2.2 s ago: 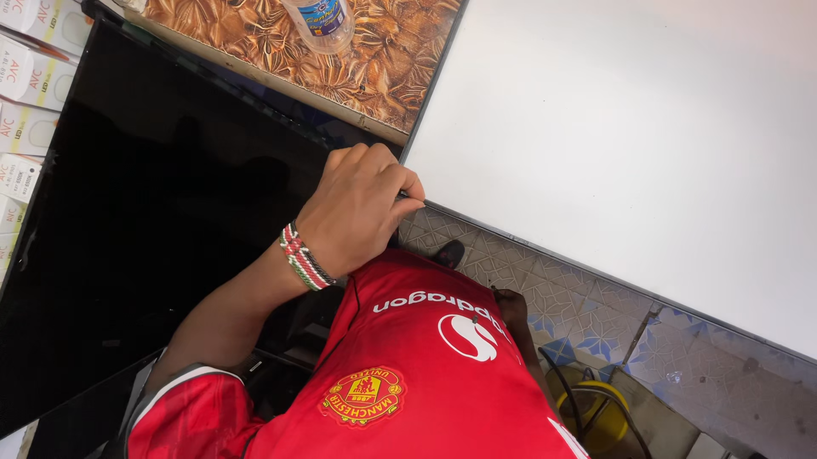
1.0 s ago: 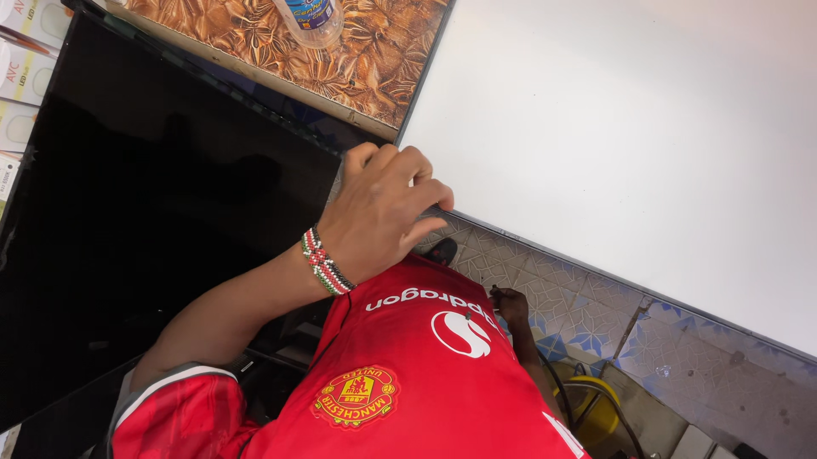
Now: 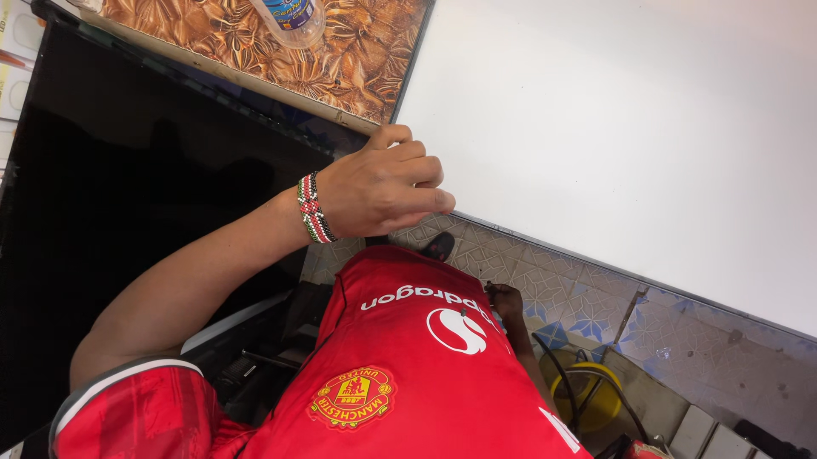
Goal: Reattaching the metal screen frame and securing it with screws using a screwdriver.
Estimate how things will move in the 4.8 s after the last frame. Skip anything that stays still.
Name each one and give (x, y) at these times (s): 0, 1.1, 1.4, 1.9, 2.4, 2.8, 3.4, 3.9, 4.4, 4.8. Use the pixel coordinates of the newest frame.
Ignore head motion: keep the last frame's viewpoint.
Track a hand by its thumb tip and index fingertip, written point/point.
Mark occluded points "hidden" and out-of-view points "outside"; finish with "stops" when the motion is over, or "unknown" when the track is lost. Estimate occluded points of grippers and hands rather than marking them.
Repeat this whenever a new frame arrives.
left hand: (439, 213)/(438, 211) (444, 213)/(438, 208) (440, 212)/(429, 198) (434, 214)/(427, 208) (446, 215)/(429, 206) (443, 217)/(436, 207) (436, 208)/(421, 215) (426, 204)/(414, 216) (426, 203)/(415, 222) (437, 210)/(418, 228)

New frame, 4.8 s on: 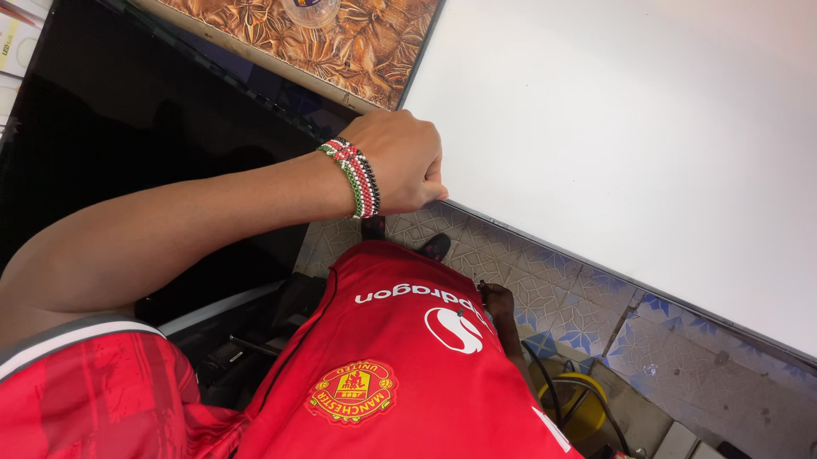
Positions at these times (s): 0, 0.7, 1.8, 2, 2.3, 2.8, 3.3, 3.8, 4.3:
left hand: (440, 190)/(421, 206) (435, 190)/(411, 198) (447, 181)/(427, 177) (428, 176)/(424, 181) (410, 172)/(422, 163) (399, 140)/(409, 135) (196, 84)/(260, 100) (387, 206)/(397, 195) (441, 227)/(448, 214)
right hand: (477, 285)/(474, 289) (477, 286)/(475, 290) (478, 284)/(476, 289) (480, 285)/(477, 291) (481, 287)/(478, 295) (480, 290)/(477, 296) (476, 286)/(473, 295) (463, 245)/(460, 238) (468, 241)/(470, 239)

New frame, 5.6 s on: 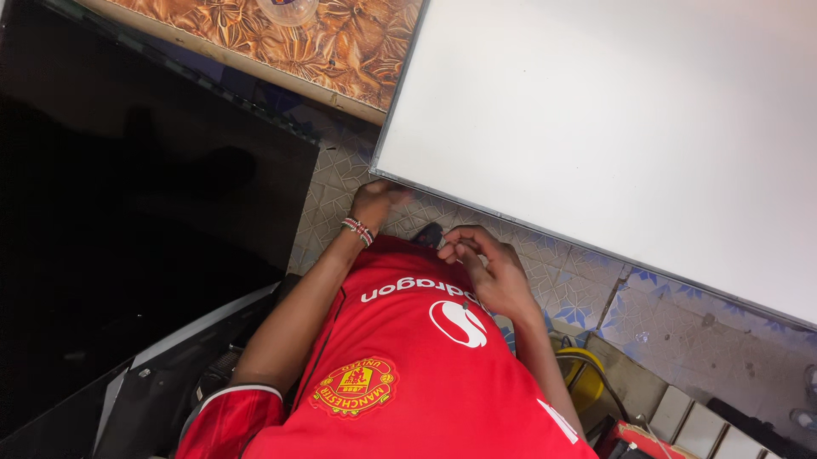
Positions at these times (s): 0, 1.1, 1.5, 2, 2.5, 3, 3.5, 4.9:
thin metal blade tool: hidden (422, 187) (422, 188) (420, 188) (409, 184) (416, 188) (406, 181) (415, 176)
left hand: (412, 202)/(411, 189) (362, 172)/(380, 161) (373, 172)/(384, 163) (376, 173)/(387, 166) (377, 175)/(386, 165) (377, 175)/(386, 165) (378, 178)/(387, 166) (329, 190)/(322, 168)
right hand: (464, 256)/(447, 246) (450, 201)/(432, 199) (452, 212)/(430, 199) (446, 216)/(429, 202) (443, 204)/(422, 195) (443, 214)/(423, 202) (439, 192)/(420, 190) (401, 192)/(393, 193)

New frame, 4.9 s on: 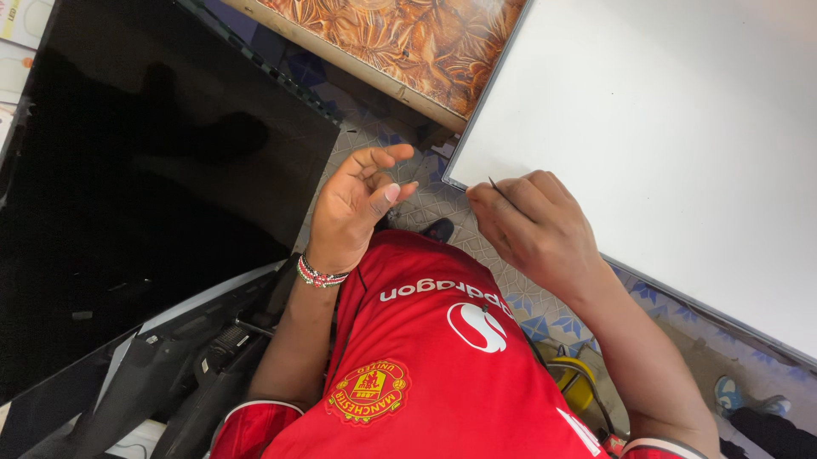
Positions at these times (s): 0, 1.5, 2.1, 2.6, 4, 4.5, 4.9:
thin metal blade tool: (497, 189) (490, 162) (490, 160) hidden (475, 169) (481, 163) (486, 161)
left hand: (401, 192)/(394, 167) (449, 180)/(475, 205) (451, 182)/(481, 192) (451, 182)/(480, 195) (453, 184)/(477, 203) (453, 185)/(481, 190) (452, 186)/(475, 209)
right hand: (478, 204)/(470, 203) (488, 202)/(478, 196) (489, 197)/(473, 190) (494, 204)/(478, 197) (478, 209)/(486, 214) (501, 199)/(478, 205) (497, 209)/(483, 208)

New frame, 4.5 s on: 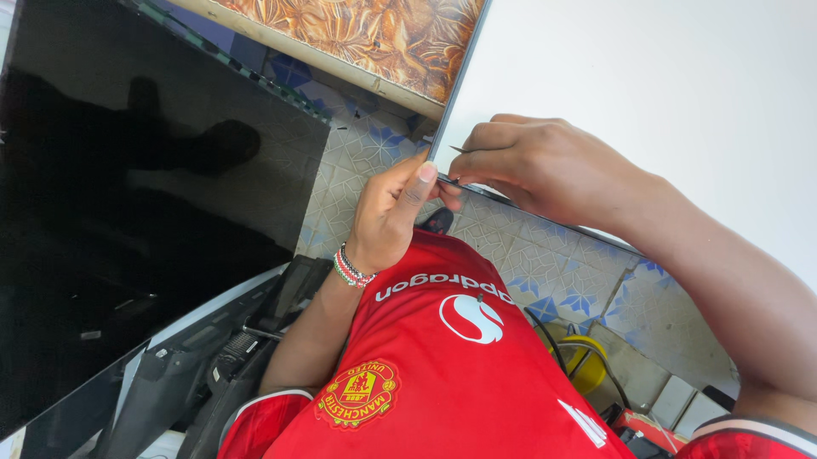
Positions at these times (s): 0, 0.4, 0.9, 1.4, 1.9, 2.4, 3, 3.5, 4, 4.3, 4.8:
thin metal blade tool: (458, 149) (463, 146) (471, 142) (479, 215) (477, 187) (476, 188) (461, 181) (463, 181) (466, 181) (460, 182) (461, 209)
left hand: (430, 174)/(462, 176) (429, 175)/(457, 197) (427, 175)/(462, 178) (418, 192)/(404, 138) (447, 195)/(427, 138) (448, 194)/(429, 141) stops
right hand: (482, 184)/(459, 192) (479, 195)/(465, 195) (481, 185)/(470, 183) (472, 257)/(462, 235) (508, 194)/(490, 194) (502, 195)/(489, 197) (483, 187)/(480, 193) (484, 189)/(482, 198) (490, 190)/(482, 198) (483, 192)/(475, 199) (470, 181)/(461, 190)

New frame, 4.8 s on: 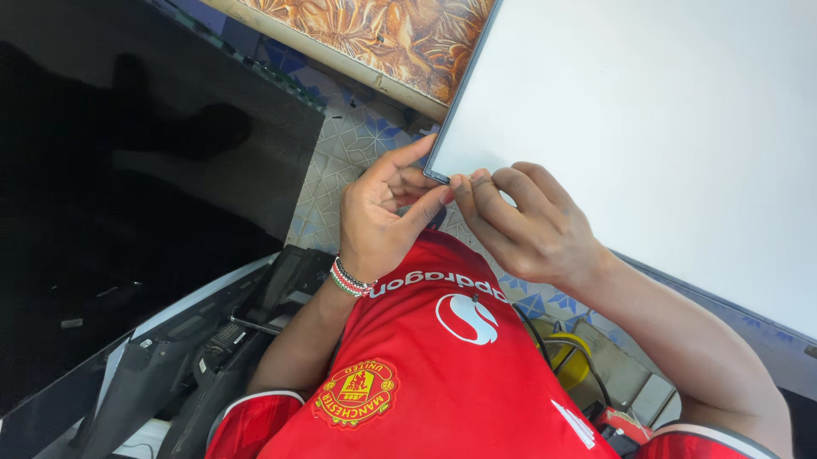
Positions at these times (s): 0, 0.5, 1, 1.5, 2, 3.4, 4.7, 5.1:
thin metal blade tool: (463, 218) (463, 249) (498, 242) (544, 227) (485, 195) (476, 186) (474, 186) (499, 189)
left hand: (453, 200)/(435, 147) (457, 260)/(460, 226) (454, 228)/(459, 219) (464, 194)/(452, 191) (431, 194)/(426, 188) (422, 172)/(436, 195) (422, 171)/(436, 196) (449, 194)/(442, 167)
right hand: (473, 189)/(463, 199) (492, 277)/(476, 259) (515, 259)/(513, 249) (554, 241)/(561, 239) (516, 206)/(500, 201) (495, 192)/(486, 194) (496, 201)/(485, 198) (516, 196)/(504, 193)

